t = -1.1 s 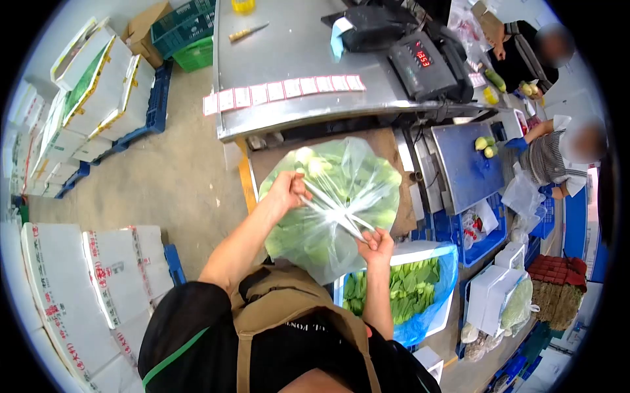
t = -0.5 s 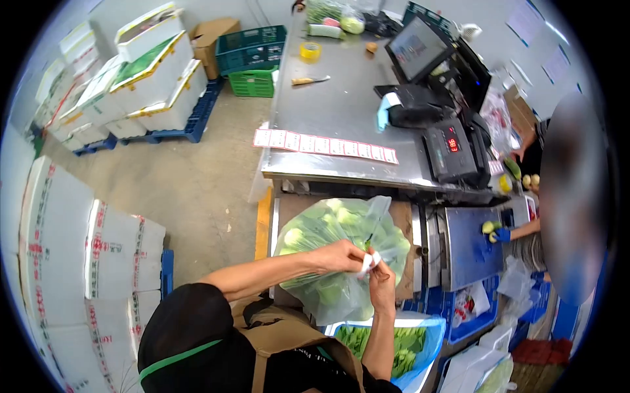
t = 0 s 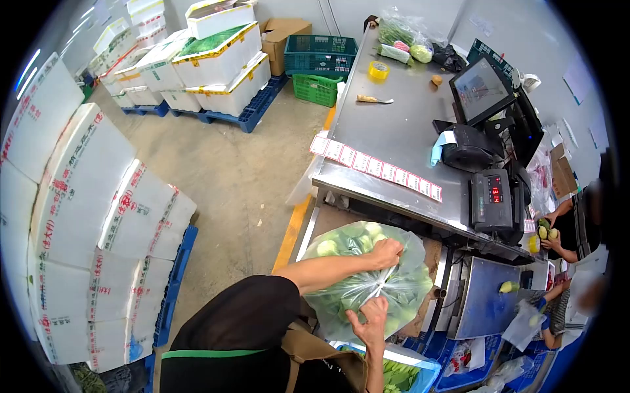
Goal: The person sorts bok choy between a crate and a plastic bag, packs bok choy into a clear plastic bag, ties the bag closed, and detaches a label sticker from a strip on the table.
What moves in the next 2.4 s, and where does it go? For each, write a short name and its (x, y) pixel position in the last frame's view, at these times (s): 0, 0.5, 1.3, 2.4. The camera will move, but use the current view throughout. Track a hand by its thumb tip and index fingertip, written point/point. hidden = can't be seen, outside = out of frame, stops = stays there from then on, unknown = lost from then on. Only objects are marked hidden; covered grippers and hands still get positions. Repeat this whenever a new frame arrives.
red-bordered label sticker: (319, 145) (323, 153) (331, 167) (388, 273)
left hand: (394, 256)/(398, 254) (347, 158)/(349, 148) (343, 152)/(343, 155) (328, 134)/(330, 126)
right hand: (350, 312)/(361, 313) (363, 281)/(371, 271) (330, 165)/(342, 165) (401, 287)/(405, 284)

